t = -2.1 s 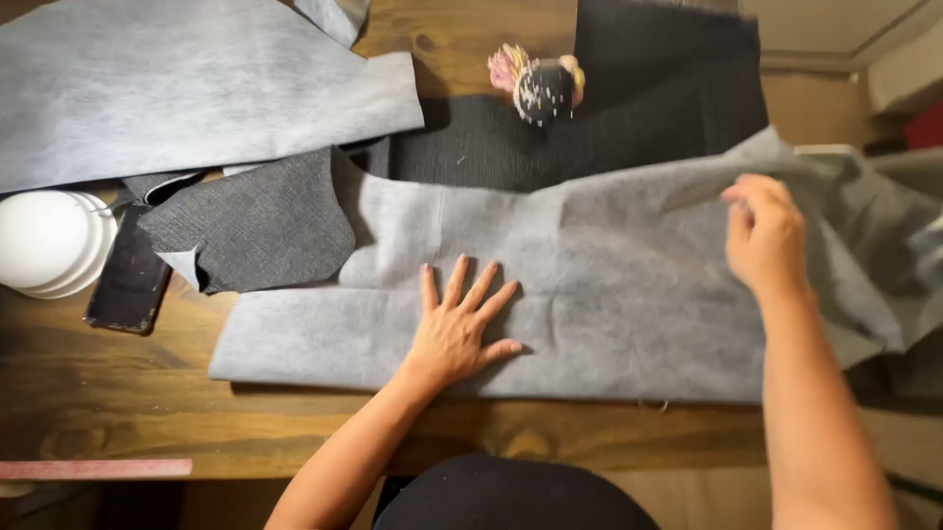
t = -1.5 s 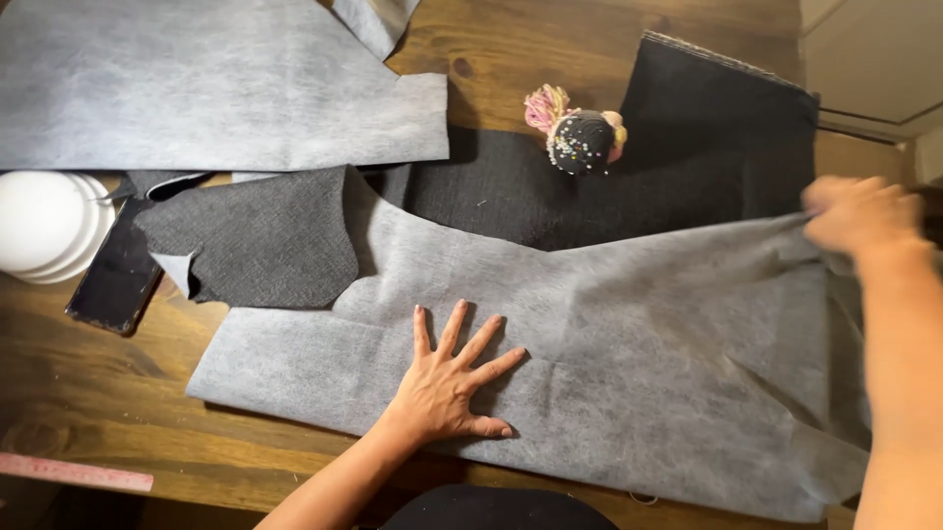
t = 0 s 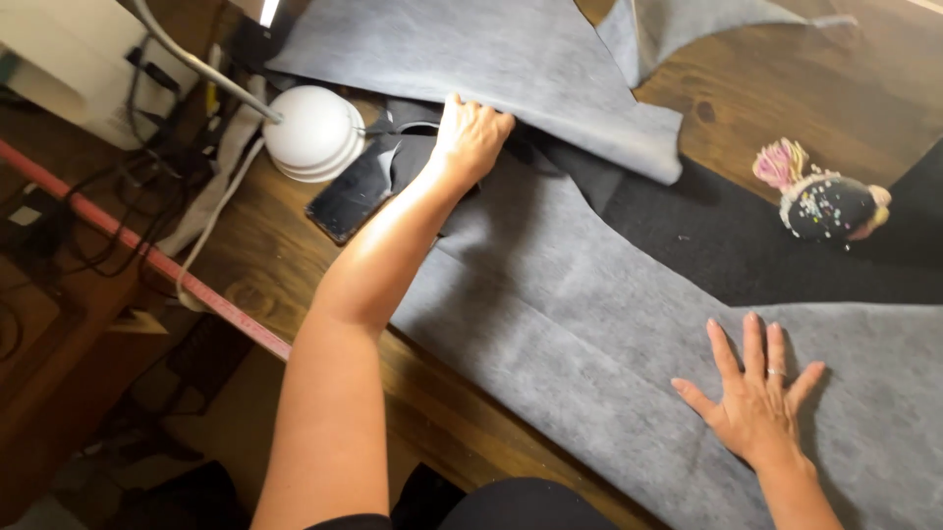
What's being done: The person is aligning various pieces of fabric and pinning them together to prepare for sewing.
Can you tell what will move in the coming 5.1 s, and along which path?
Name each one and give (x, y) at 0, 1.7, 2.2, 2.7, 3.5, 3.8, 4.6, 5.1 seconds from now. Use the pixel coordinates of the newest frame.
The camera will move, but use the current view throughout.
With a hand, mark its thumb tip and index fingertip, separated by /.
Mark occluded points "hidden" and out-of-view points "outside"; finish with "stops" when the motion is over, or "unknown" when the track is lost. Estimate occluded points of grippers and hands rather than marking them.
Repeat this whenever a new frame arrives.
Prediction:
grey cut fabric panel: (479, 66) (629, 368) hidden hidden (606, 84) stops
dark rounded fabric panel: hidden (403, 64) (456, 36) (470, 28) (708, 418) (596, 428) (656, 428) (643, 427)
left hand: (485, 135)/(497, 135) (484, 357)/(484, 365) (439, 99)/(445, 81) (406, 85)/(406, 54) (823, 238)/(858, 197) (682, 358)/(722, 282) (432, 256)/(427, 269) (551, 333)/(550, 314)
right hand: (679, 387)/(713, 324) (802, 495)/(811, 465) unknown

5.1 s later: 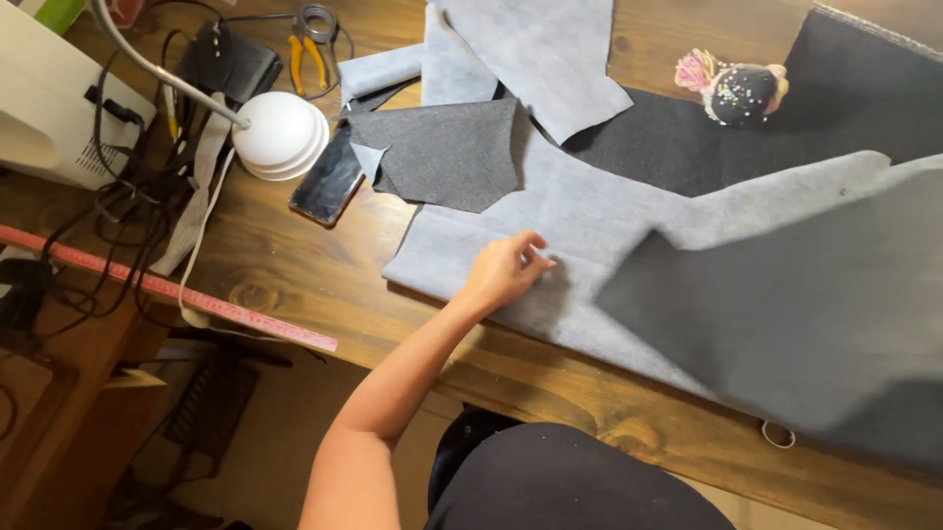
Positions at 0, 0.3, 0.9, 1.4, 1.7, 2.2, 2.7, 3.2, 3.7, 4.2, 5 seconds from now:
dark rounded fabric panel: (649, 289) (641, 288) (625, 287) (603, 270) (596, 288) (610, 299) (618, 289) (608, 286) (607, 295) (612, 293) (616, 282)
two-sided dark and grey fabric scrap: (439, 153) (439, 153) (452, 116) (440, 112) stops
left hand: (548, 263)/(543, 248) (474, 224)/(455, 180) (442, 90)/(430, 91) (437, 204)/(416, 202) (414, 267)/(394, 268) (414, 276)/(403, 278) (430, 279)/(411, 282) (423, 271)/(405, 284) (445, 254)/(430, 237) (635, 193)/(635, 176) (633, 180)/(622, 189)

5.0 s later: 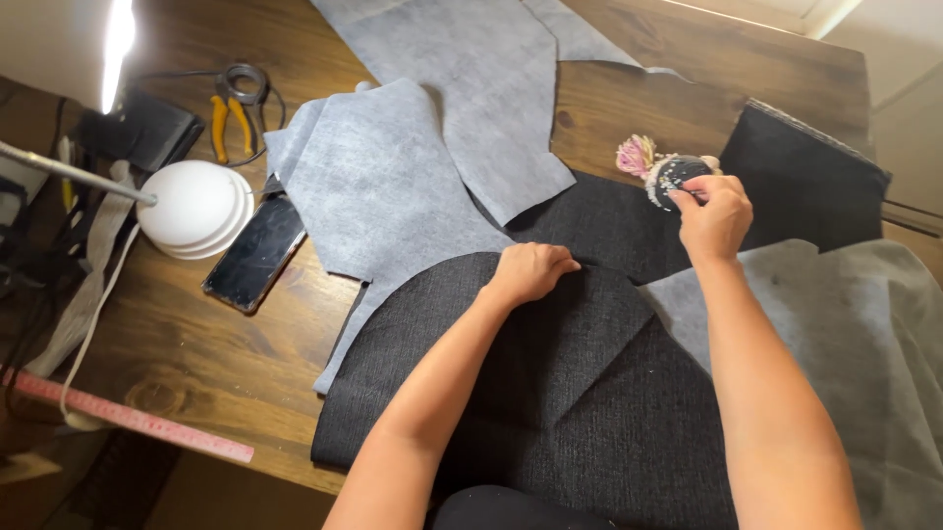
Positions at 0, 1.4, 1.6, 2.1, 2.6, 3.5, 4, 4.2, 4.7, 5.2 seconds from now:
dark rounded fabric panel: (553, 383) (551, 383) (548, 384) (548, 386) (524, 393) (519, 398) (515, 394) (516, 386) (525, 391) (522, 394)
left hand: (573, 262)/(563, 269) (569, 268)/(569, 262) (567, 267)/(570, 266) (561, 267)/(571, 269) (377, 347)/(363, 340) (345, 394)/(315, 396) (336, 441)/(320, 434) (337, 440)/(330, 420) (328, 418)/(320, 411) (329, 422)/(319, 418)
right hand: (672, 194)/(689, 185) (589, 271)/(597, 278) (593, 269)/(599, 276) (585, 270)/(593, 272) (595, 283)/(597, 280) (533, 315)/(534, 287) (367, 481)/(339, 423) (366, 483)/(334, 435) (535, 264)/(540, 271) (669, 200)/(688, 189)

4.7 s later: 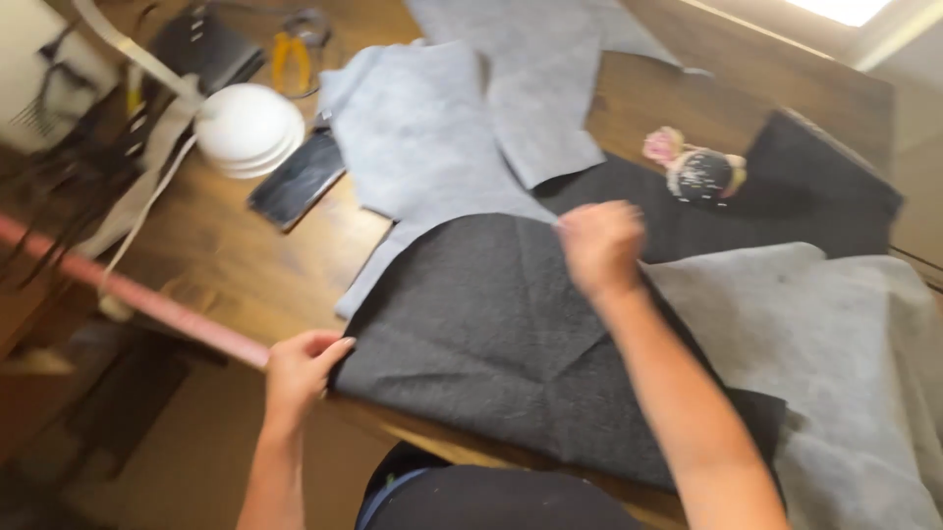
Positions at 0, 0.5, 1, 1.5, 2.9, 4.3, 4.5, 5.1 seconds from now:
dark rounded fabric panel: (538, 346) (536, 347) (529, 345) (537, 330) (534, 327) (517, 328) (523, 330) (529, 331)
sewing pin: hidden hidden (524, 250) (377, 326) (363, 281) stops
left hand: (351, 342)/(344, 335) (352, 344)/(343, 340) (363, 329)/(359, 324) (367, 331)/(364, 322) (342, 290)/(350, 285) (706, 456)/(719, 411) (713, 431)/(729, 400) (746, 429)/(739, 415)
right hand: (564, 228)/(568, 235) (697, 189)/(717, 179) (545, 232)/(553, 237) (372, 312)/(381, 311) (600, 395)/(633, 344) (728, 430)/(755, 437) (722, 427)/(742, 432) (783, 270)/(796, 266)

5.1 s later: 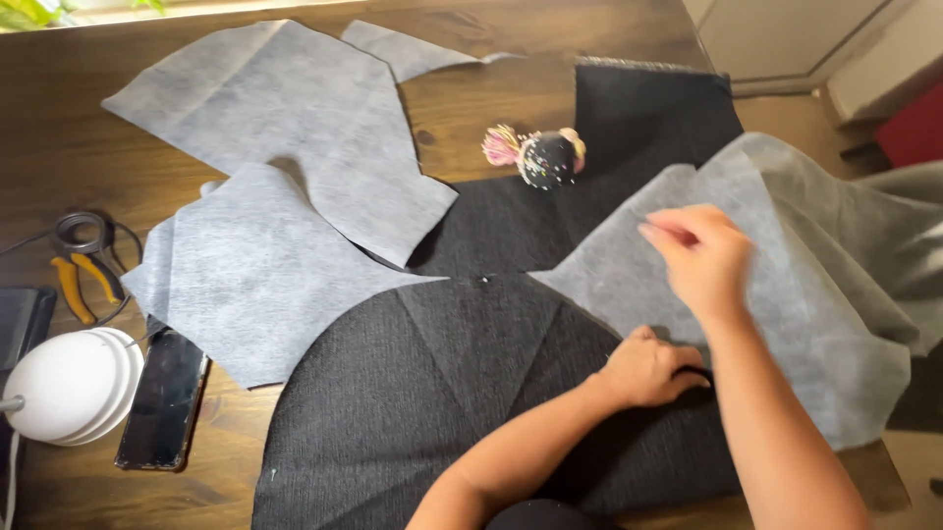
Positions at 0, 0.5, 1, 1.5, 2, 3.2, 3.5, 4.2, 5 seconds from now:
dark rounded fabric panel: (471, 397) (465, 391) (468, 388) (467, 382) (465, 381) (470, 386) (484, 407) (485, 415) (513, 357)
left hand: (704, 382)/(692, 368) (702, 377)/(686, 359) (703, 372)/(700, 366) (688, 363)/(689, 357) (695, 364)/(691, 360) (672, 367)/(687, 350) (520, 424)/(524, 373) (303, 499)/(240, 497) (313, 448)/(291, 453)
right hand: (648, 232)/(656, 224) (546, 174)/(558, 168) (715, 327)/(727, 338) (728, 367)/(735, 380) (713, 364)/(719, 376) (699, 378)/(718, 367) (695, 378)/(715, 364) (701, 385)/(714, 385) (729, 344)/(738, 348)

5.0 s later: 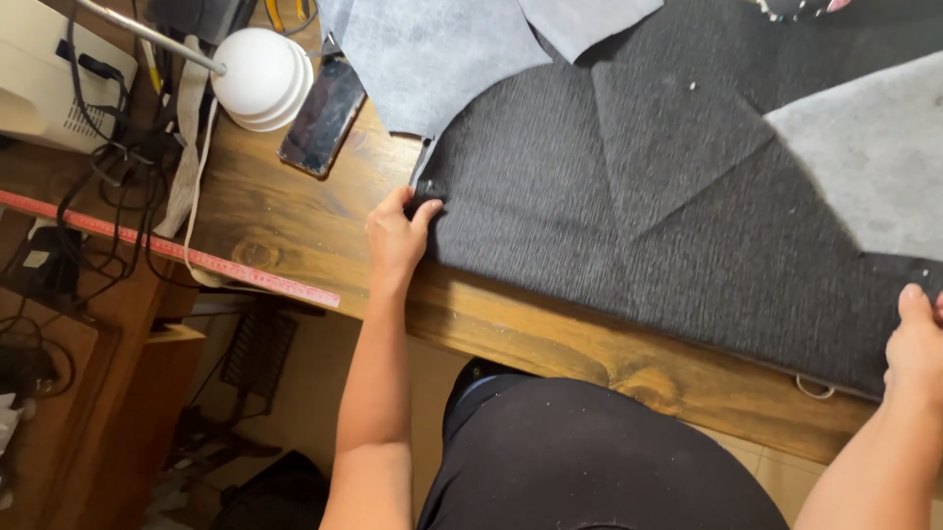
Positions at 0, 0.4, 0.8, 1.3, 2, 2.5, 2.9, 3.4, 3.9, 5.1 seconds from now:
dark rounded fabric panel: (648, 206) (644, 210) (642, 217) (642, 217) (642, 217) (642, 217) (642, 217) (642, 217) (629, 227) (602, 363)
metal scissors: (815, 386) (815, 386) (807, 390) (797, 397) (780, 472) (499, 260) (351, 249) (345, 207) stops
left hand: (436, 201)/(416, 200) (458, 196)/(428, 176) (618, 318)/(632, 302) (623, 313)/(631, 301) (624, 319)/(620, 312) (515, 287)/(536, 298) (369, 259)/(351, 259) (352, 226)/(332, 235) (435, 224)/(408, 199) (460, 187)/(423, 165)
right hand: (918, 288)/(924, 298) (905, 289)/(936, 295) (828, 369)/(840, 379) (790, 394)/(806, 411) (803, 516)/outside (536, 367)/(531, 341) (653, 306)/(648, 303) (744, 208)/(755, 204) (766, 214)/(745, 208) (795, 166)/(815, 75)

